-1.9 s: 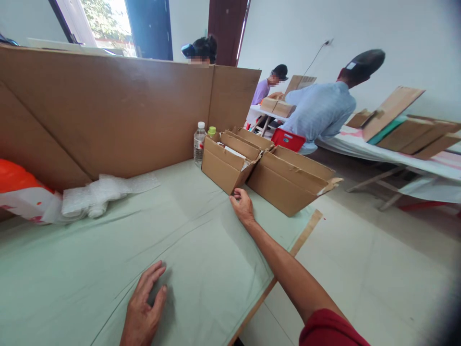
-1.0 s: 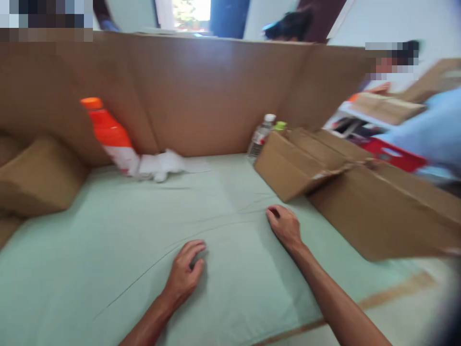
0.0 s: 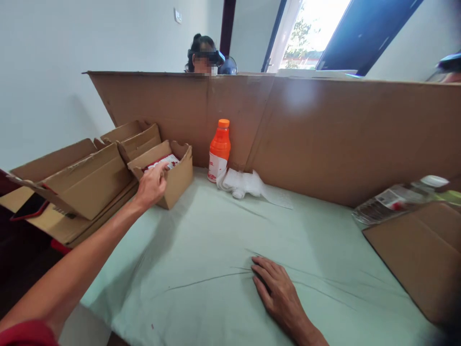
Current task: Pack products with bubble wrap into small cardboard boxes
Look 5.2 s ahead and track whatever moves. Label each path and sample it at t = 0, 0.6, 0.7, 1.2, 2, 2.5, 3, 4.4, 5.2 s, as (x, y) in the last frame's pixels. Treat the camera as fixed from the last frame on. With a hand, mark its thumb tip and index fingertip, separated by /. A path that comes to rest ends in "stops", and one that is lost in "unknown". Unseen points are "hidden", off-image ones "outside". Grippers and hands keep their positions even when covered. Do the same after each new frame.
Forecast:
small cardboard box with white and blue snack bags: (166, 174) (186, 250) (174, 248) (225, 226) (218, 225) (223, 224) (241, 209) stops
bubble wrap strip: (274, 195) (274, 195) (274, 195) (274, 195) (291, 221) (312, 266) (312, 266) (312, 266) outside
left hand: (162, 179)/(169, 163) (136, 289)/(123, 252) (153, 283)/(148, 255) (202, 241)/(194, 225) (196, 241)/(187, 224) (198, 250)/(187, 225) (210, 235)/(198, 210) (212, 238)/(201, 209) (208, 297)/(218, 281)
right hand: (256, 277)/(249, 268) (238, 294)/(233, 268) (228, 303)/(225, 269) (276, 249)/(266, 241) (305, 246)/(293, 240) (267, 283)/(265, 246) (272, 252)/(275, 230) (281, 259)/(283, 238) outside/(286, 320)

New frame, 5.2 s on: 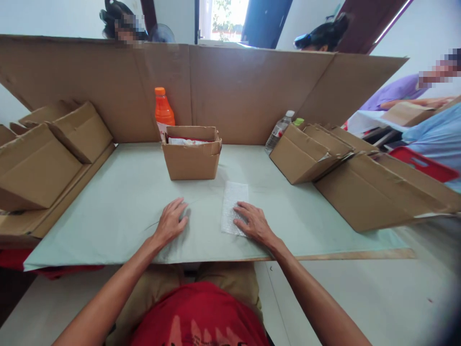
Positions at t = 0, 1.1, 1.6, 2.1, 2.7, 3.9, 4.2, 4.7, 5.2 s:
bubble wrap strip: (235, 208) (200, 220) (195, 221) (197, 220) (191, 223) (188, 225) (183, 232) (189, 250) (202, 232)
left hand: (184, 215)/(189, 206) (197, 282)/(205, 270) (137, 290)/(145, 272) (178, 268)/(187, 255) (186, 243)/(186, 225) (181, 239)/(179, 223) (179, 247)/(170, 230) (184, 255)/(178, 234) (182, 156)/(188, 139)
right hand: (235, 219)/(233, 209) (210, 231)/(204, 221) (205, 230)/(199, 220) (231, 246)/(211, 237) (211, 233)/(207, 228) (203, 243)/(194, 239) (198, 240)/(192, 235) (197, 253)/(196, 249) (206, 235)/(208, 240)

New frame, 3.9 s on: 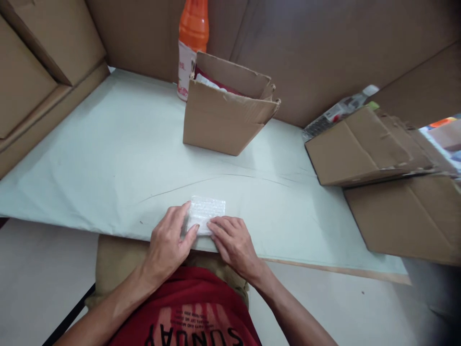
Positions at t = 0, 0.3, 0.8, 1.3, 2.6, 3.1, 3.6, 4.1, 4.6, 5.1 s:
small cardboard box with white and blue snack bags: (228, 107) (228, 107) (228, 107) (241, 104) (213, 161) (204, 152) (259, 182) (359, 222) (425, 227) (392, 211)
bubble wrap strip: (207, 214) (199, 222) (203, 247) (224, 229) (205, 167) (232, 178) (248, 185) hidden hidden hidden
left hand: (192, 224)/(192, 205) (188, 234)/(177, 208) (192, 242)/(187, 215) (221, 110)/(243, 78) unknown
right hand: (216, 234)/(206, 226) (212, 230)/(206, 222) (210, 248)/(208, 240) (227, 231)/(224, 232) (248, 138)/(241, 139) (240, 192)/(242, 174) (286, 244)/(306, 200) (353, 250)/(378, 244) (395, 243)/(455, 261) (306, 242)/(326, 235)

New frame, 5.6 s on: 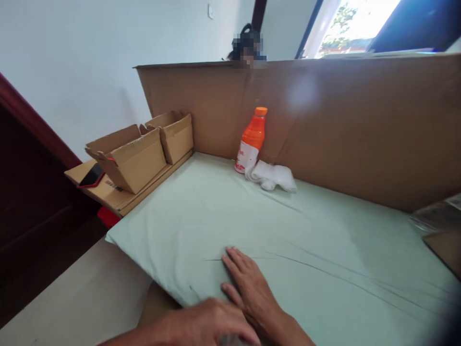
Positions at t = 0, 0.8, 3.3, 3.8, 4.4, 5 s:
small cardboard box with red snack packs: (130, 159) (141, 163) (237, 204) (241, 204) (245, 205) (268, 202)
long bubble wrap strip: (285, 178) (285, 178) (323, 231) (331, 226) (319, 230) (326, 233)
right hand: (226, 286)/(221, 259) (208, 259)/(201, 249) (372, 223)/(370, 221) (338, 239)/(333, 230) (357, 251)/(338, 236) (290, 250)/(287, 225)

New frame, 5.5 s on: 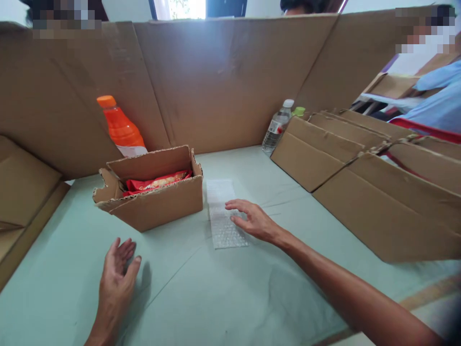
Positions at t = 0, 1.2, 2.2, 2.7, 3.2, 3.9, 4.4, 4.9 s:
long bubble wrap strip: (225, 213) (225, 213) (230, 254) (224, 259) (222, 259) (216, 282) (221, 294) (213, 292)
left hand: (142, 253)/(121, 237) (159, 266)/(153, 243) (203, 330)/(225, 301) outside/(220, 294) (212, 298)/(204, 258) (208, 330)/(210, 294) outside/(210, 315) (199, 330)/(200, 291)
right hand: (233, 216)/(223, 210) (221, 193)/(215, 182) (233, 217)/(222, 210) (260, 324)/(238, 314) (260, 310)/(250, 287) (250, 327)/(238, 312) (238, 329)/(224, 318) (232, 322)/(220, 310)

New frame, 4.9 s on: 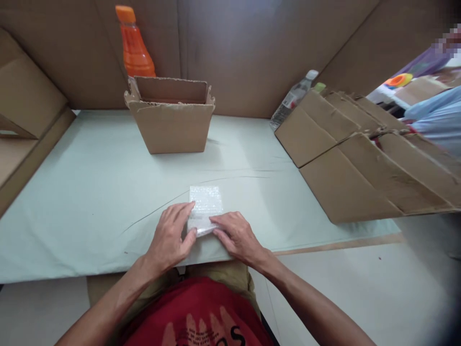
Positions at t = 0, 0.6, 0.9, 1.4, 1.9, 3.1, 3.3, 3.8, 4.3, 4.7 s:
small cardboard box with red snack packs: (172, 116) (172, 116) (172, 116) (179, 113) (182, 189) (177, 196) (164, 181) (266, 157) (296, 131) (302, 131)
long bubble wrap strip: (205, 211) (208, 211) (203, 230) (230, 201) (321, 137) (195, 214) hidden hidden hidden hidden
left hand: (192, 227)/(197, 205) (187, 222)/(177, 202) (195, 226)/(184, 201) (164, 113)/(169, 85) (149, 224)/(177, 203) unknown
right hand: (216, 229)/(208, 222) (215, 223)/(209, 212) (208, 240)/(206, 212) (235, 204)/(232, 204) (288, 162)/(298, 141) (248, 223)/(248, 200) (210, 212)/(213, 188) (271, 201)/(280, 187) (284, 174)/(292, 162) (290, 172)/(293, 164)

